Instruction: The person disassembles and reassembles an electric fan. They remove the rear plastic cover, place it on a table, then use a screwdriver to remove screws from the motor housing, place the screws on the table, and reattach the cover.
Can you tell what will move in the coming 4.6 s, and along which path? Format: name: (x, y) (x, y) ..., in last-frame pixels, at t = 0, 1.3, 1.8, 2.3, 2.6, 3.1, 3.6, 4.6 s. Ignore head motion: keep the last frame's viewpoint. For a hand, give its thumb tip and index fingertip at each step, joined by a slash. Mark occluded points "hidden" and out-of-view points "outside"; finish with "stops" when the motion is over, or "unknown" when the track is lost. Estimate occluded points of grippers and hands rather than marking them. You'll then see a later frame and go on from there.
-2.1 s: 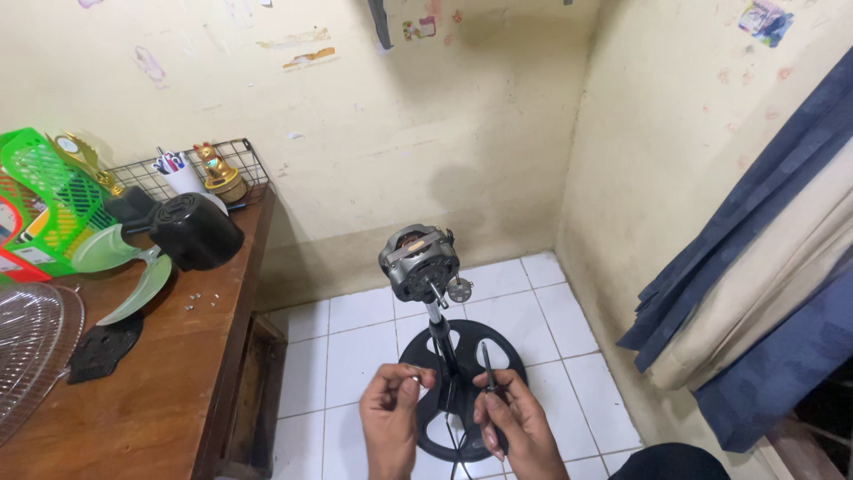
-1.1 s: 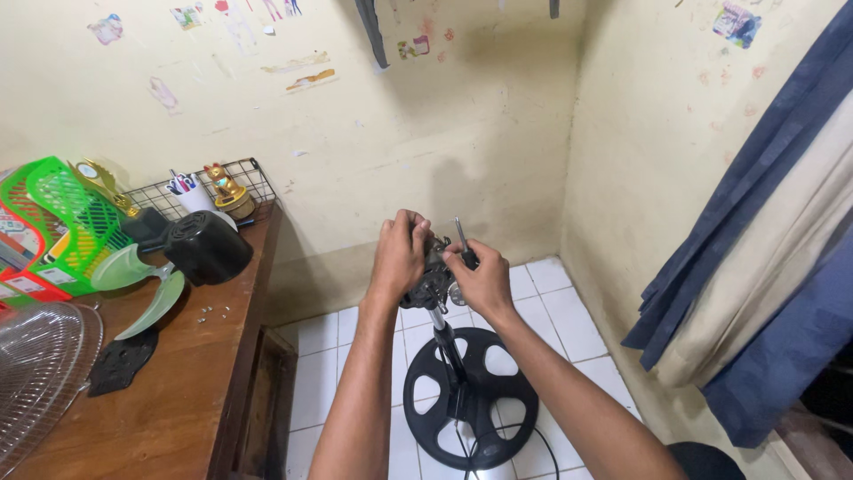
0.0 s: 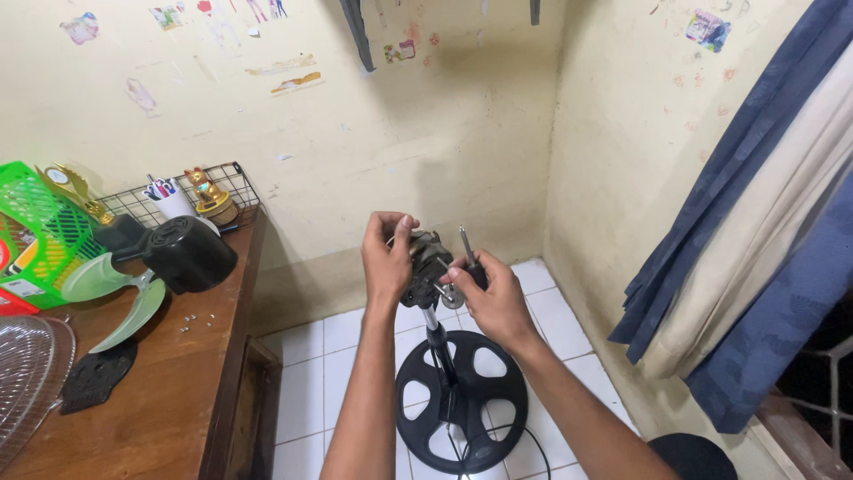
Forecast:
black-handled screwdriver: (472, 260) (508, 403) (515, 404) (514, 430) (507, 439) (503, 437) (504, 433) (504, 421)
long silver bolt: (444, 264) (469, 414) (473, 415) (468, 436) (463, 444) (460, 441) (463, 437) (470, 432)
small metal nut: hidden (450, 421) (454, 417) (449, 437) (448, 446) (450, 442) (452, 440) (460, 433)
left hand: (406, 216)/(406, 221) (470, 426)/(447, 419) (459, 421)/(447, 410) (448, 448)/(442, 433) (454, 457)/(448, 440) (462, 449)/(451, 435) (467, 447)/(455, 432) (465, 442)/(458, 427)
right hand: (452, 270)/(453, 272) (485, 411)/(479, 406) (490, 414)/(484, 407) (480, 437)/(482, 432) (473, 448)/(477, 440) (471, 445)/(476, 435) (474, 437)/(481, 431) (482, 422)/(480, 437)

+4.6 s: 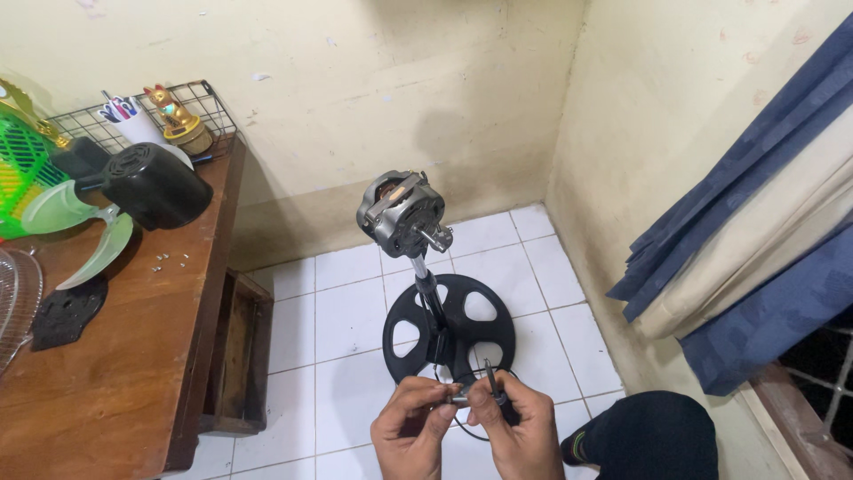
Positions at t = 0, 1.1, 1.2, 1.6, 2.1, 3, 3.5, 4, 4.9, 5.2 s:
black-handled screwdriver: (496, 389) (488, 391) (489, 391) (492, 389) (488, 387) (505, 381) (525, 393) (510, 410) (504, 410) (502, 405)
left hand: (453, 407)/(447, 391) (439, 393)/(441, 387) (440, 394)/(443, 386) (435, 401)/(437, 379) (444, 397)/(441, 389) (460, 405)/(458, 391) (437, 398)/(437, 387) (441, 401)/(441, 388) (425, 395)/(433, 380) (448, 398)/(449, 388)
right hand: (473, 390)/(469, 403) (461, 396)/(464, 392) (462, 396)/(463, 392) (466, 394)/(463, 393) (461, 392)/(463, 393) (481, 383)/(478, 406) (482, 391)/(478, 377) (460, 408)/(462, 393) (461, 401)/(469, 394) (461, 399)/(467, 394)

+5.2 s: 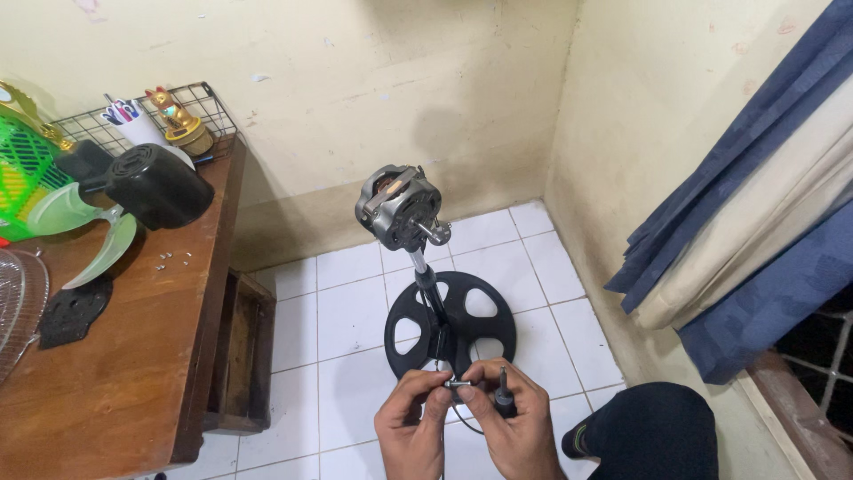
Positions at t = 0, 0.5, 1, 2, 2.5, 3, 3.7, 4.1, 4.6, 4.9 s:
left hand: (449, 388)/(450, 378) (433, 393)/(436, 375) (441, 393)/(437, 370) (450, 396)/(445, 388) (444, 391)/(440, 383) (443, 393)/(432, 368) (457, 398)/(448, 388) (458, 395)/(450, 382) stops

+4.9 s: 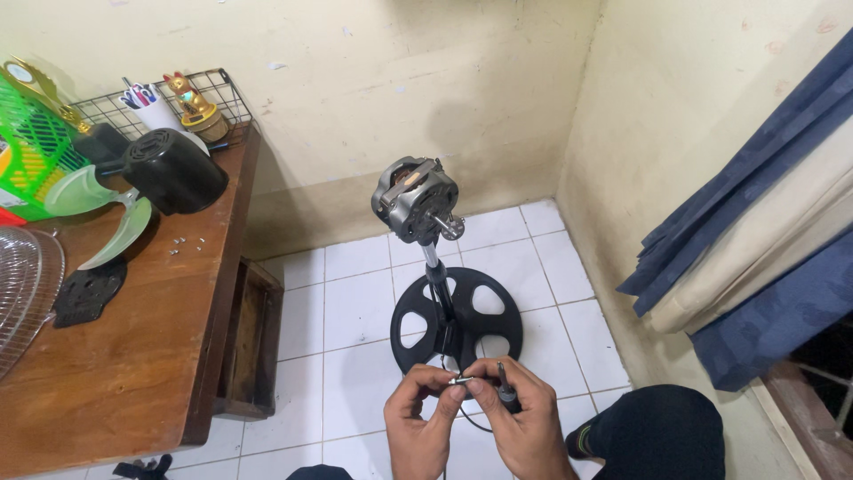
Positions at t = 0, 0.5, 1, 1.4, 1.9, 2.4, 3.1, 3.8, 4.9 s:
black-handled screwdriver: (504, 388) (502, 387) (514, 387) (505, 386) (502, 389) (520, 383) (509, 383) (430, 351) (203, 249)
long silver bolt: (461, 380) (461, 382) (463, 380) (463, 380) (466, 381) (466, 382) (461, 381) (385, 361) (172, 266)
left hand: (465, 385)/(457, 382) (463, 387)/(456, 382) (458, 386)/(455, 373) (461, 387)/(456, 375) (461, 388)/(456, 376) (461, 389)/(457, 377) (460, 387)/(455, 375) (383, 366)/(379, 352) (175, 268)/(168, 269)
right hand: (469, 380)/(472, 377) (469, 382)/(471, 379) (477, 377)/(475, 368) (471, 380)/(470, 378) (473, 384)/(476, 379) (482, 375)/(477, 369) (474, 376)/(471, 373) (399, 352)/(400, 350) (191, 264)/(196, 250)

